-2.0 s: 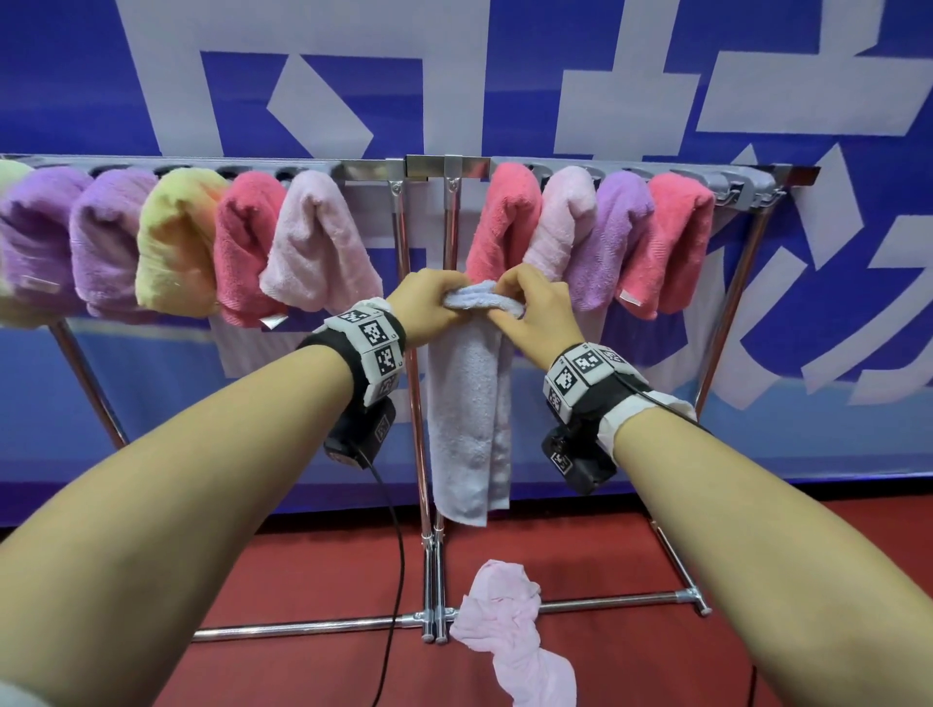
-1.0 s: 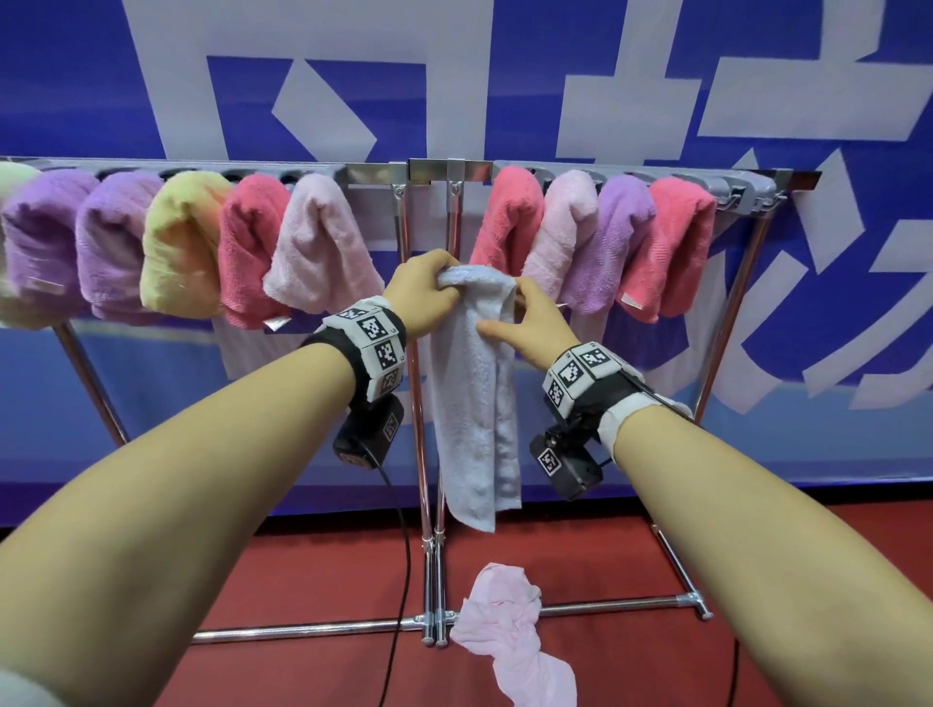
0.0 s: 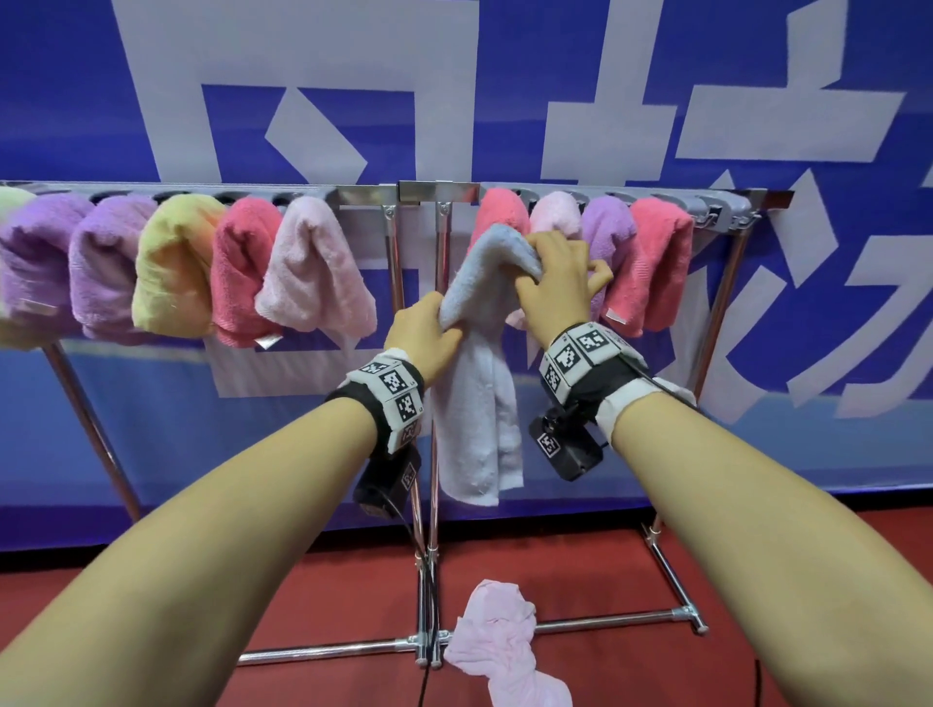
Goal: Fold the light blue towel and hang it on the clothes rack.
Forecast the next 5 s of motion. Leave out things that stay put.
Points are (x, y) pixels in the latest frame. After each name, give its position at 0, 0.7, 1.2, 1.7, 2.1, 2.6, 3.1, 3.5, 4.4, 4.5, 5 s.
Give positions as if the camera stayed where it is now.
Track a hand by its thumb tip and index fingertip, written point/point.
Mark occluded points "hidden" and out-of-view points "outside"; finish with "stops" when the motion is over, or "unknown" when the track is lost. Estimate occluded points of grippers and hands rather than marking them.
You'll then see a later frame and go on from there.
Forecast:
light blue towel: (475, 364) (458, 399) (484, 304) (486, 357) (552, 305) (690, 263) (749, 216) (732, 212) (730, 221) (725, 224) (714, 223)
left hand: (458, 324)/(449, 322) (443, 313)/(447, 303) (436, 325)/(432, 307) (449, 328)/(460, 326) (524, 309)/(536, 292) (672, 279)/(696, 257) (744, 209)/(747, 198) (694, 234)/(685, 244) (712, 215)/(701, 225) (694, 233)/(699, 222) (663, 261)/(668, 235)
right hand: (523, 272)/(510, 248) (478, 330)/(471, 314) (529, 304)/(516, 289) (507, 332)/(496, 310) (576, 324)/(556, 292) (716, 268)/(709, 228) (772, 222)/(764, 183) (740, 229)/(730, 197) (721, 244)/(716, 224) (722, 253)/(715, 228) (721, 242)/(716, 198)

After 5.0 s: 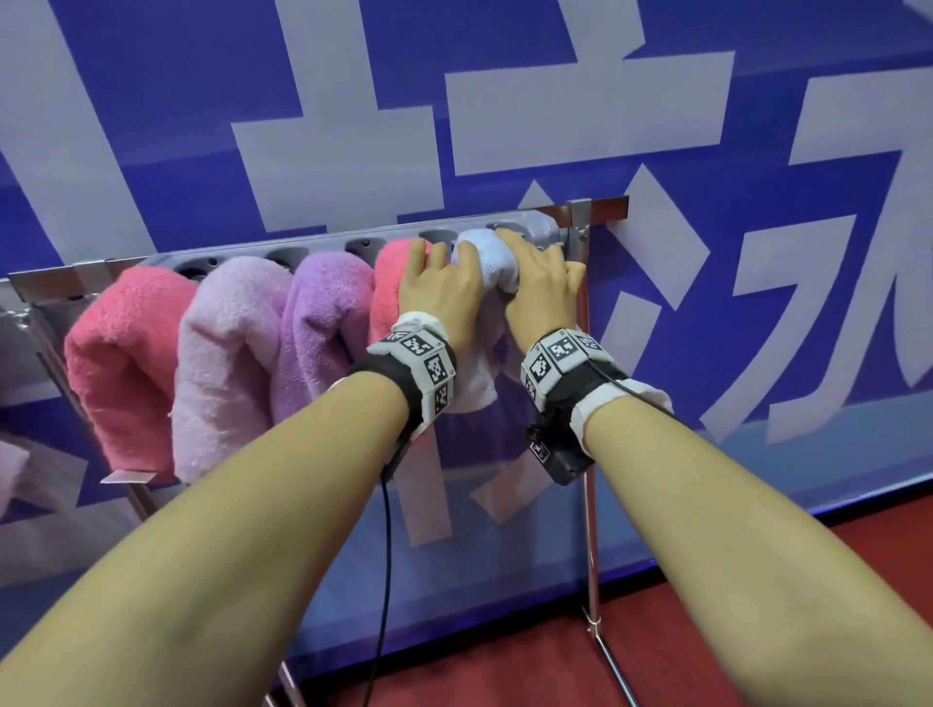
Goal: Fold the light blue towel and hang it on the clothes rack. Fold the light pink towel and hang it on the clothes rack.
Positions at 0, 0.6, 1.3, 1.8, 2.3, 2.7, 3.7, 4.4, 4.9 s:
light blue towel: (493, 265) (488, 294) (479, 327) stops
left hand: (448, 327)/(447, 288) (480, 375)/(468, 293) (337, 510)/(340, 480) (275, 685)/(285, 675) outside outside (272, 683)/(272, 690) outside/(32, 538) outside
right hand: (526, 286)/(502, 225) (511, 338)/(509, 314) (400, 503)/(391, 496) (326, 686)/(319, 679) outside outside (292, 664)/(295, 660) (124, 680)/(123, 683) (70, 573)/(103, 547)

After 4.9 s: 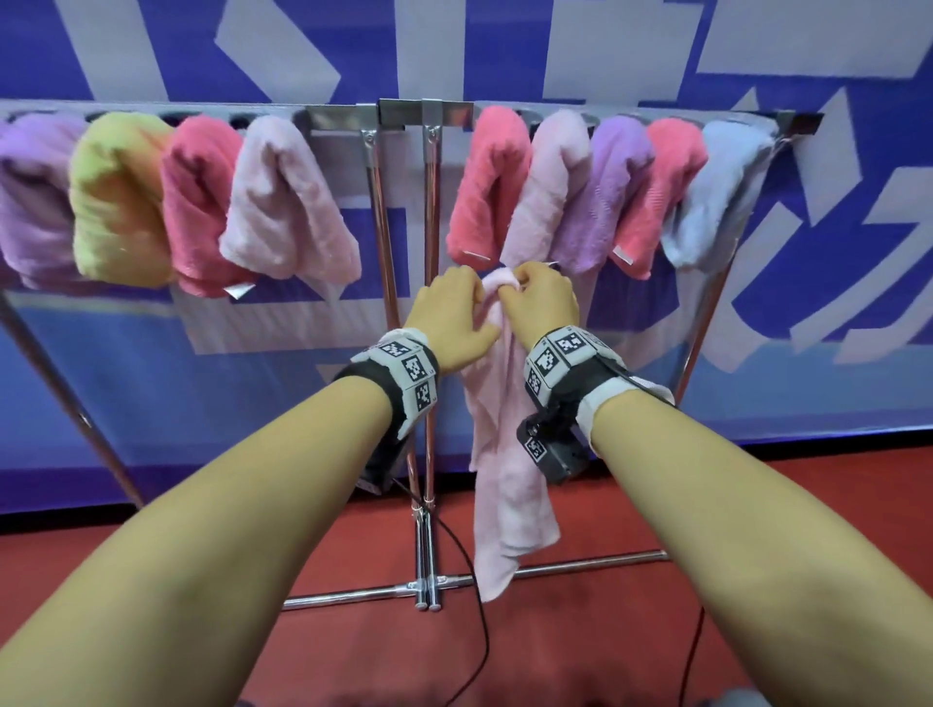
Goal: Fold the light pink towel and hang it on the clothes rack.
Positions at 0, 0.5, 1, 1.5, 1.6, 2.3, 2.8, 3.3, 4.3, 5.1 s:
light pink towel: (503, 430) (490, 382) (489, 393) (483, 388) (475, 385) (492, 380) (482, 387) (479, 360) (503, 366) (506, 385)
left hand: (494, 317)/(477, 304) (443, 271)/(454, 259) (406, 240)/(421, 223) (473, 228)/(480, 220) (482, 238)/(478, 218) (458, 285)/(442, 265) (405, 271)/(423, 250) (391, 261)/(405, 235) (406, 265)/(416, 249) (407, 273)/(416, 262)
right hand: (511, 283)/(509, 279) (552, 270)/(547, 271) (550, 272)/(549, 263) (473, 265)/(484, 274) (486, 249)/(498, 268) (578, 256)/(556, 245) (592, 269)/(574, 255) (588, 249)/(591, 246) (627, 265)/(616, 253) (638, 274)/(635, 263)

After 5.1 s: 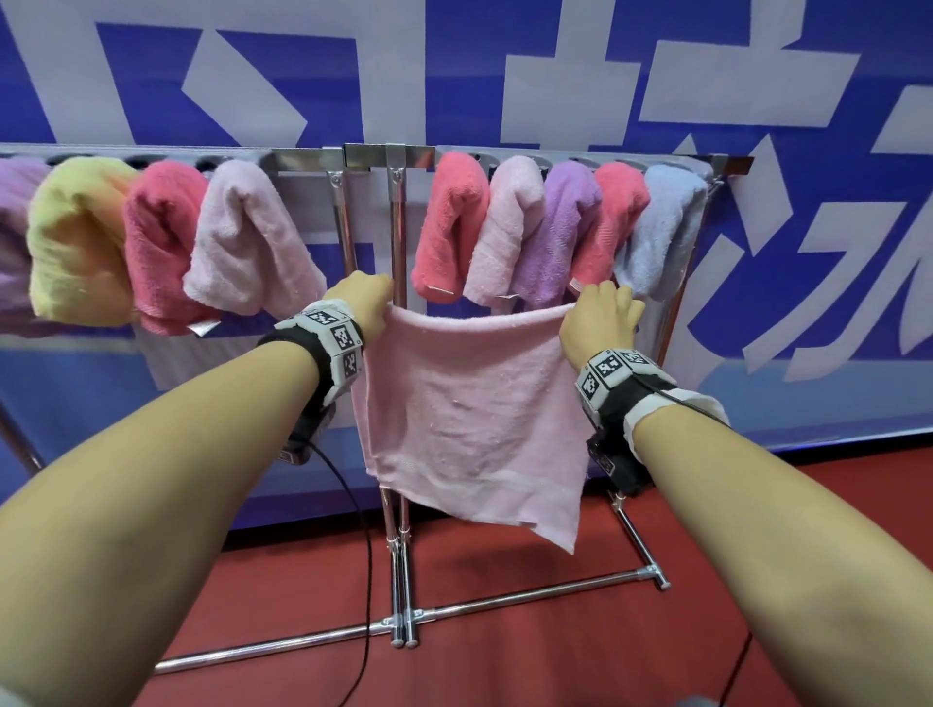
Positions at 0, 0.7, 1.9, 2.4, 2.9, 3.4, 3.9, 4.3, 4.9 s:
light pink towel: (471, 415) (467, 398) (485, 398) (492, 408) (450, 396) (453, 406) (453, 399) (476, 400) (463, 407)
left hand: (371, 310)/(380, 298) (357, 302)/(373, 295) (486, 321)/(492, 283) (432, 299)/(438, 291) (422, 281)/(412, 273) (410, 289)/(436, 274) (432, 275)/(447, 271) (455, 271)/(462, 250) (460, 300)/(470, 263)
right hand: (590, 307)/(588, 296) (589, 314)/(581, 292) (490, 289)/(496, 277) (506, 281)/(512, 275) (525, 295)/(533, 292) (531, 305)/(499, 292) (498, 299)/(455, 301) (481, 283)/(477, 279) (483, 287)/(485, 279)

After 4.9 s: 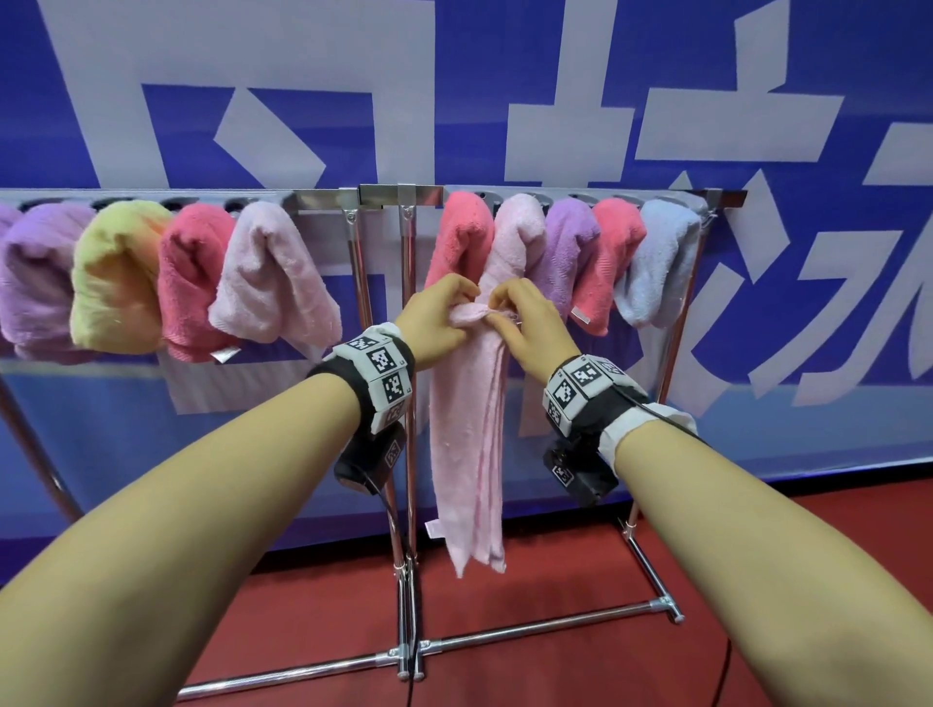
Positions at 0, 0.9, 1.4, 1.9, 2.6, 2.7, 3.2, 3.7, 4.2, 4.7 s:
light pink towel: (468, 430) (494, 417) (500, 378) (490, 322) (533, 323) (538, 313) (578, 276) (705, 245) (749, 246) (751, 220)
left hand: (466, 329)/(475, 295) (471, 320)/(496, 268) (477, 249)/(485, 227) (439, 331)/(439, 276) (517, 269)/(511, 263) (517, 264)/(510, 253) (552, 302)/(595, 263) (678, 273)/(727, 236) (753, 226)/(767, 188) (701, 261)/(717, 247)
right hand: (487, 317)/(489, 310) (488, 335)/(486, 320) (500, 341)/(507, 326) (514, 315)/(511, 308) (535, 331)/(549, 299) (547, 326)/(557, 297) (609, 282)/(595, 261) (729, 245)/(713, 230) (777, 192)/(761, 176) (773, 201)/(761, 187)

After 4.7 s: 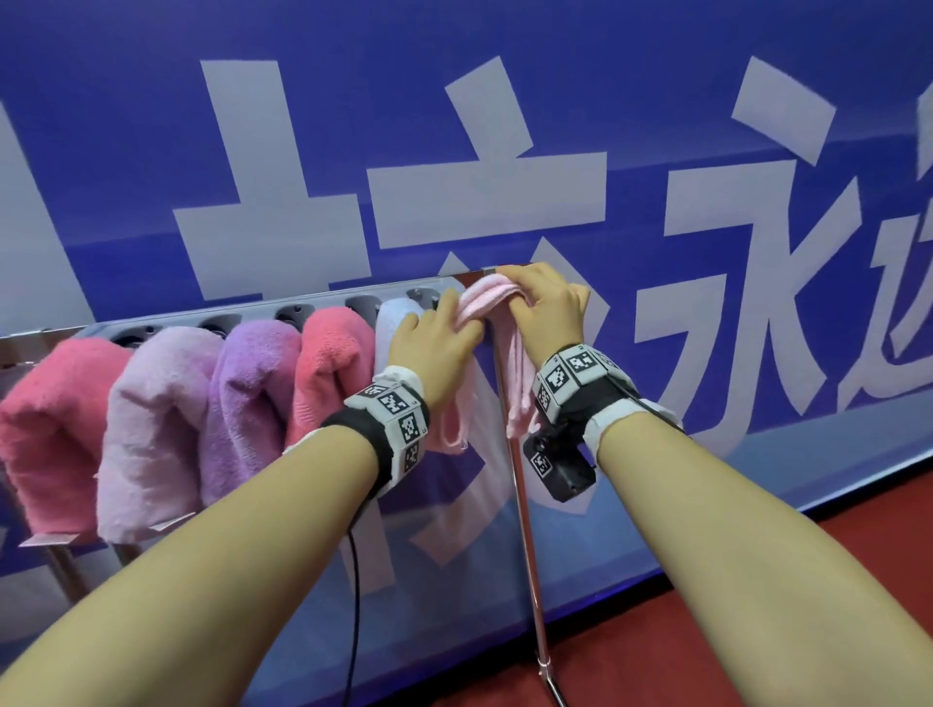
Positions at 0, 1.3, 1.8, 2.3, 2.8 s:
light pink towel: (493, 313) (481, 292) (473, 323) (472, 344) (466, 358)
left hand: (451, 372)/(462, 353) (451, 322)/(456, 324) (443, 331)/(434, 312) (445, 362)/(445, 322) (474, 414)/(462, 338)
right hand: (509, 287)/(492, 272) (490, 272)/(478, 271) (499, 332)/(475, 298) (495, 354)/(473, 309) (465, 333)/(476, 319)

